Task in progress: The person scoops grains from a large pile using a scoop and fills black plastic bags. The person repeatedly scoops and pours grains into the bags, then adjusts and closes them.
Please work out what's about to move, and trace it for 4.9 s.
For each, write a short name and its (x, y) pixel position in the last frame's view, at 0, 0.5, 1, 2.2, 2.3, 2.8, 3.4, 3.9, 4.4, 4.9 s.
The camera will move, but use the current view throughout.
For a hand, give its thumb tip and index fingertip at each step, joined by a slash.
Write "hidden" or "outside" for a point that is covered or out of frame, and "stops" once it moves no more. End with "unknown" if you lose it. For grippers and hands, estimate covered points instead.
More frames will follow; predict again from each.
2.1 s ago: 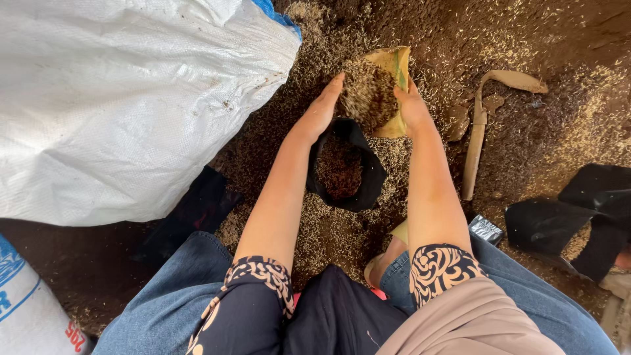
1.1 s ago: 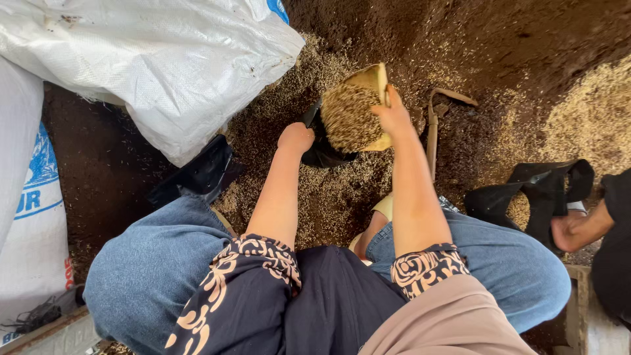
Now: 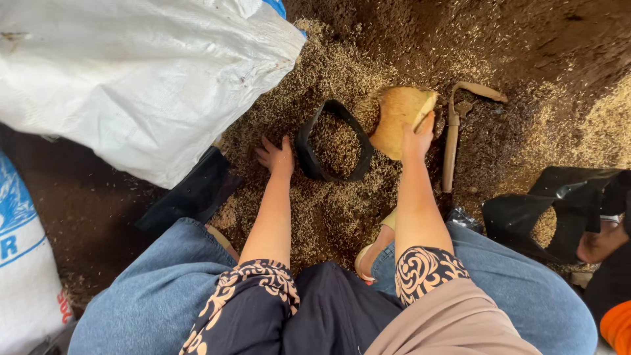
yellow plastic scoop: (402, 120) (387, 103) (395, 104) (417, 76) (432, 72) (404, 100) stops
left hand: (286, 135)/(262, 136) (311, 95)/(292, 86) (351, 67)/(347, 64) (314, 130)/(305, 134) (323, 143)/(308, 154) (291, 128)/(290, 135) (290, 118)/(286, 127) (302, 98)/(291, 109) (326, 139)/(330, 139) (309, 138)/(315, 136)
right hand: (403, 127)/(434, 110) (397, 105)/(409, 84) (401, 106)/(414, 92) (420, 108)/(460, 64) (422, 97)/(484, 75) (373, 118)/(375, 123) (371, 120)/(372, 128) (374, 114)/(377, 110) (367, 106)/(371, 107) (369, 119)/(372, 118)

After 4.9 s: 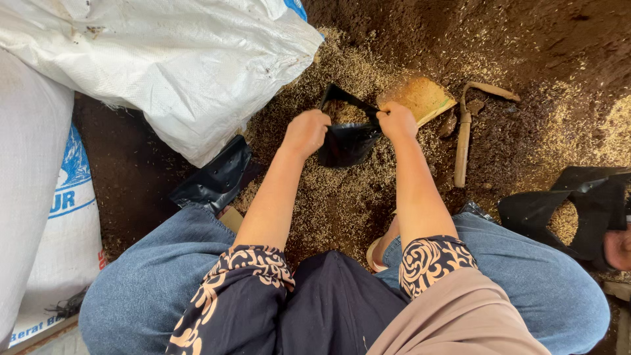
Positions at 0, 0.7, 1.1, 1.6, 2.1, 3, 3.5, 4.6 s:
black plastic bag: (348, 128) (345, 118) (350, 123) (356, 134) (359, 135) (362, 130) (355, 132) (350, 126)
left hand: (321, 126)/(327, 126) (332, 149)/(338, 150) (337, 105)/(324, 97) (349, 163)/(344, 162) (363, 168)/(358, 167) (332, 117)/(332, 115) (335, 108)/(328, 105) (324, 118)/(317, 124)
right hand: (381, 113)/(385, 113) (346, 139)/(349, 147) (377, 106)/(383, 109) (389, 105)/(388, 100) (393, 104)/(389, 98) (341, 134)/(342, 123) (386, 114)/(390, 114) (353, 131)/(353, 111)

